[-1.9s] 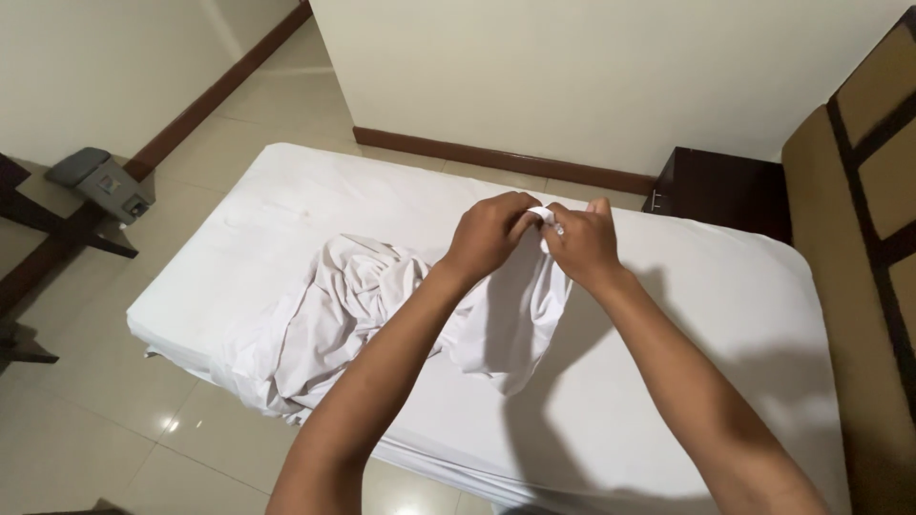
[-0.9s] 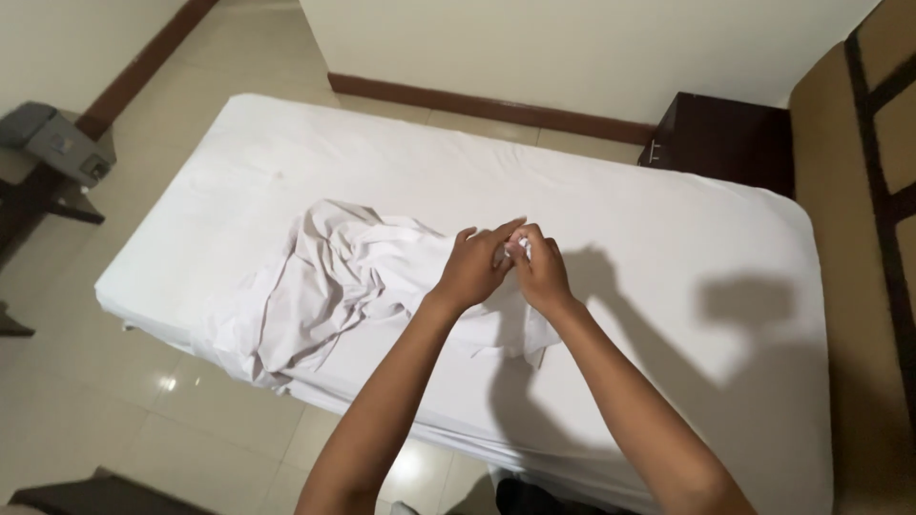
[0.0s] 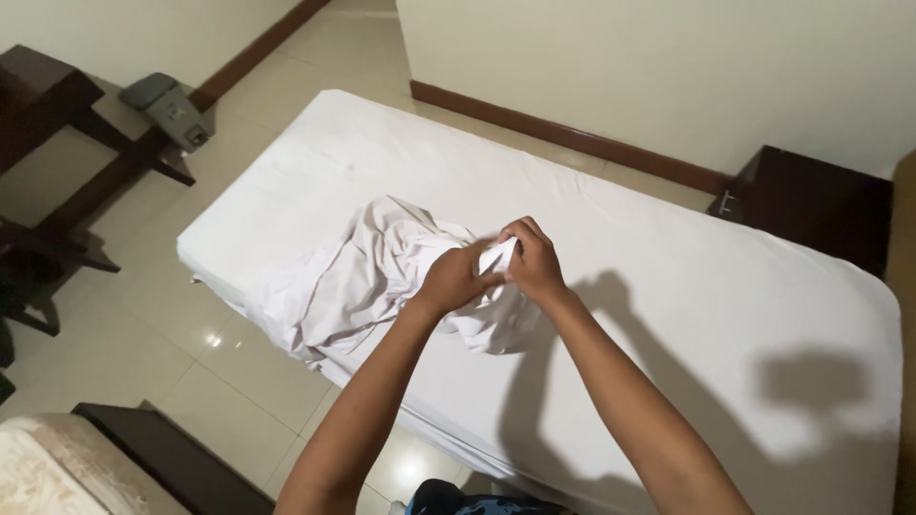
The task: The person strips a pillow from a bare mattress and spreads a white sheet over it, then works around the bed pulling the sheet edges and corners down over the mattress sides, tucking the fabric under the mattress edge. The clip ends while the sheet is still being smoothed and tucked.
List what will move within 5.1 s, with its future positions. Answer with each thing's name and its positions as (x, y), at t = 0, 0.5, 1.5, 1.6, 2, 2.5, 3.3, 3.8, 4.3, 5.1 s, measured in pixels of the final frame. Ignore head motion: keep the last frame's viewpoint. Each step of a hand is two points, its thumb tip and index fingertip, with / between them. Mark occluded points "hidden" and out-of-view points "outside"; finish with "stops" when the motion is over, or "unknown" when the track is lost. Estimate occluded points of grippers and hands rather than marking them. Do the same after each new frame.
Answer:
white bed sheet: (386, 272) (351, 279) (357, 268) (359, 269) (363, 263) (360, 267) (372, 264) (378, 258) (375, 266) (394, 263)
left hand: (505, 281)/(490, 225) (442, 209)/(442, 206) (476, 223)/(464, 194) (465, 222)/(470, 210) (441, 189)/(451, 182) (442, 194)/(451, 193) (477, 234)/(484, 226) (479, 202)/(492, 187) (500, 196)/(514, 177) (466, 297)/(465, 282)
right hand: (520, 246)/(507, 239) (449, 245)/(463, 219) (473, 223)/(475, 207) (471, 223)/(474, 206) (475, 209)/(478, 199) (458, 226)/(466, 212) (505, 228)/(512, 203) (524, 209)/(522, 203) (523, 226)/(519, 223) (482, 307)/(483, 293)

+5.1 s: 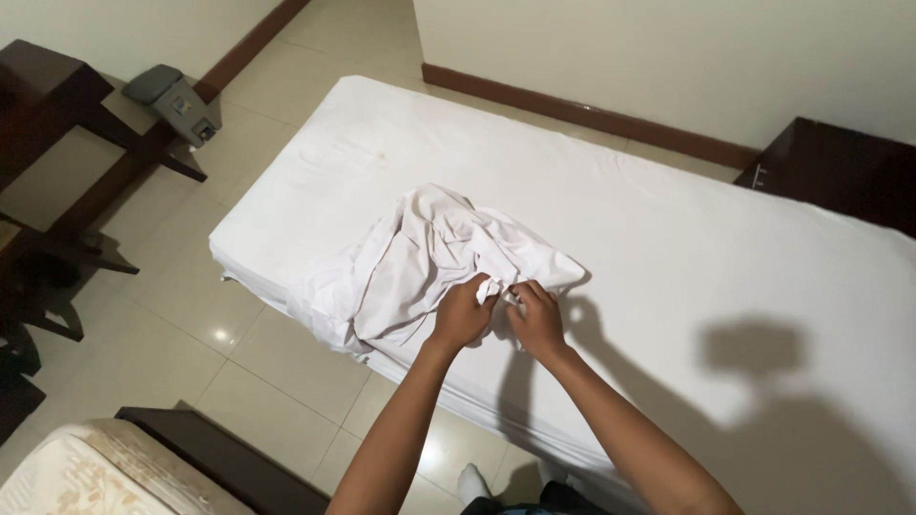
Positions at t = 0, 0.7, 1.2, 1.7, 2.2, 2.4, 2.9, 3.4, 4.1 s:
white bed sheet: (422, 265) (408, 289) (399, 279) (417, 301) (432, 307) (430, 293) (454, 321) (434, 315) (487, 361)
left hand: (497, 298)/(495, 282) (482, 328)/(482, 318) (507, 316)/(508, 299) (514, 296)/(502, 274) (550, 299)/(551, 265) (530, 287)/(533, 263) (445, 273)/(435, 243) (195, 260)/(190, 226) (468, 256)/(482, 243)
right hand: (512, 305)/(512, 291) (508, 337)/(510, 327) (540, 294)/(536, 283) (524, 295)/(517, 287) (543, 289)/(549, 283) (550, 288)/(557, 283) (568, 306)/(564, 295) (681, 264)/(673, 244) (562, 274)/(552, 259)

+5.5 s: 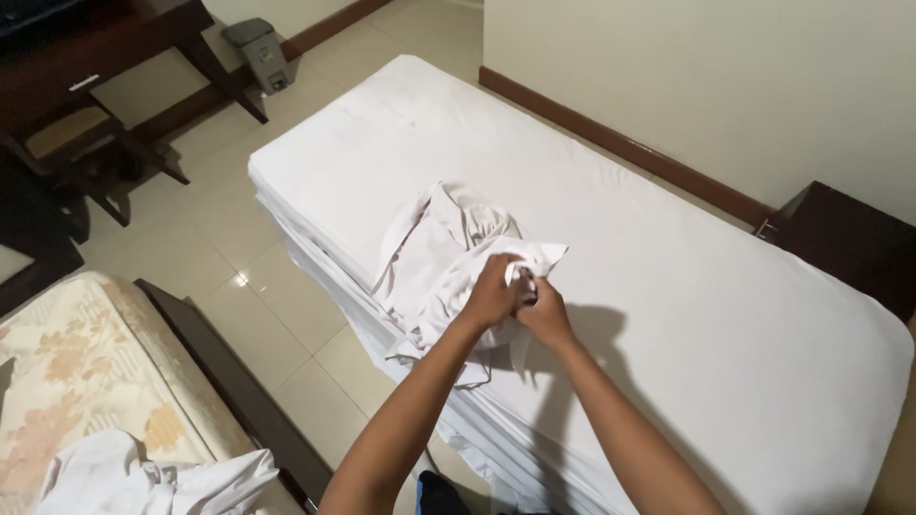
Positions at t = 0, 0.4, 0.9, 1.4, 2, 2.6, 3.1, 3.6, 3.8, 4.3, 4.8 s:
white bed sheet: (447, 265) (467, 253) (479, 266) (489, 264) (562, 218) (671, 339) stops
left hand: (519, 276)/(518, 258) (539, 307)/(511, 230) (540, 276)/(538, 265) (537, 292)/(522, 239) (769, 227)/(799, 201) (752, 420)/(790, 395) (756, 388)/(787, 370) (830, 418)/(878, 397) (900, 464)/outside outside outside
right hand: (513, 297)/(519, 283) (551, 264)/(552, 253) (543, 290)/(527, 237) (559, 251)/(557, 221) (873, 301)/(894, 274) (787, 445)/(824, 430) (777, 403)/(806, 384) (855, 426)/(893, 405) outside outside outside

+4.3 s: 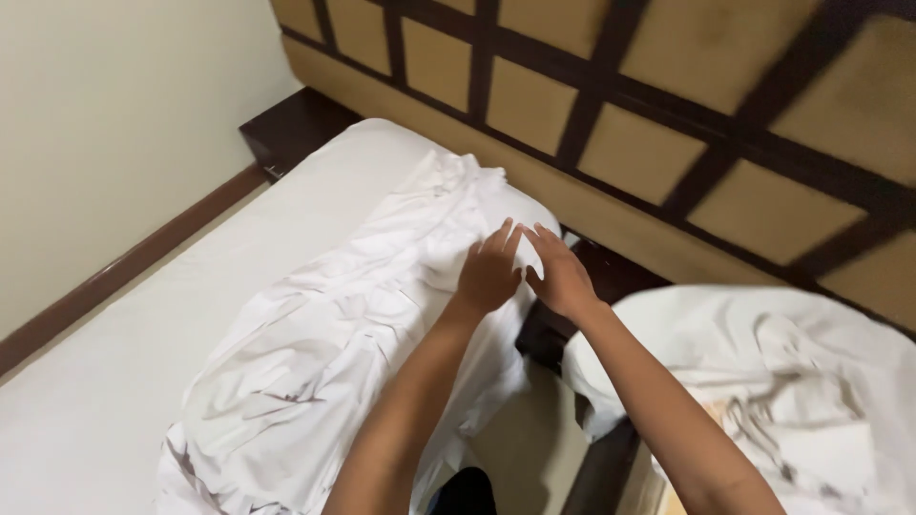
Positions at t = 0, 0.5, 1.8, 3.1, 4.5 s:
white bed sheet: (343, 336) (343, 336) (343, 336) (343, 336) (259, 369)
left hand: (517, 270)/(516, 225) (551, 394)/(565, 344) (292, 487)/(286, 435) (191, 483)/(205, 436) outside
right hand: (528, 272)/(523, 226) (567, 397)/(577, 349) (342, 476)/(337, 431) (234, 491)/(245, 449) outside

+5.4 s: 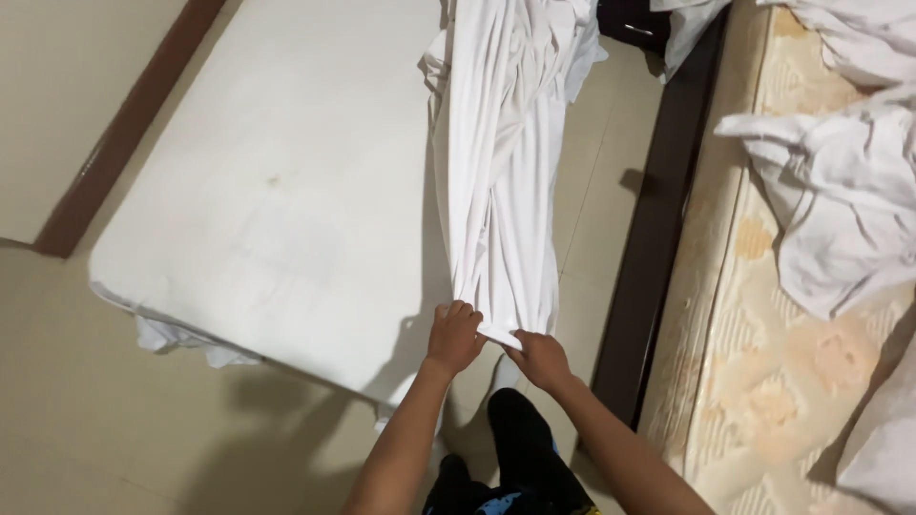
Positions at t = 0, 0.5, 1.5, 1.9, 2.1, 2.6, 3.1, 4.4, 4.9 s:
white bed sheet: (504, 136) (519, 133) (581, 156) (577, 161) (625, 166) (613, 123) (611, 166) (679, 22) (616, 29)
left hand: (482, 334)/(479, 320) (493, 326)/(475, 291) (541, 333)/(550, 320) (557, 352)/(555, 342) (577, 360)/(583, 344) (554, 257)/(569, 239) (452, 238)/(456, 242) (573, 249)/(568, 199) (437, 110)/(429, 91)
right hand: (507, 347)/(512, 335) (468, 293)/(469, 304) (524, 361)/(537, 334) (552, 358)/(575, 348) (580, 363)/(587, 332) (611, 344)/(615, 325) (667, 377)/(661, 355) (575, 230)/(580, 211) (529, 197)/(535, 187)

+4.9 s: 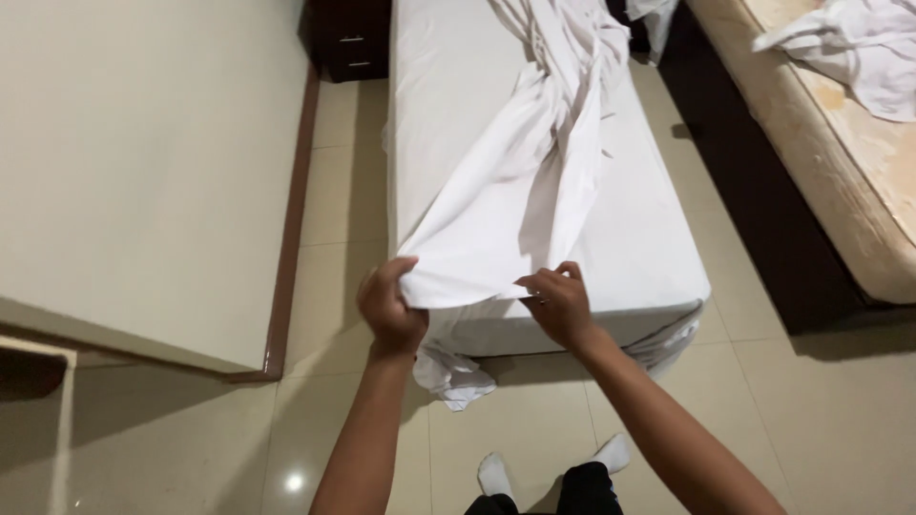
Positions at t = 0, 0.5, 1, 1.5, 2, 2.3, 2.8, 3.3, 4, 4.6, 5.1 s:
white bed sheet: (530, 157) (505, 184) (521, 185) (545, 176) (524, 157) (516, 168) (515, 170) (458, 190) (439, 206) (413, 205) (402, 208)
left hand: (421, 267)/(410, 257) (456, 340)/(433, 300) (501, 342)/(517, 324) (477, 376)/(486, 357) (494, 299)/(480, 290) (510, 299)/(506, 301) (535, 324)/(529, 325) (391, 346)/(394, 348) (379, 374)/(354, 351) (426, 321)/(414, 296) (425, 324)/(418, 305)
right hand: (518, 296)/(519, 287) (539, 320)/(525, 303) (571, 290)/(562, 284) (534, 265)/(518, 269) (506, 359)/(504, 366) (537, 323)/(528, 310) (541, 269)/(536, 274) (343, 282)/(341, 287) (450, 364)/(451, 347) (460, 253)/(464, 265) (429, 302)/(435, 314)

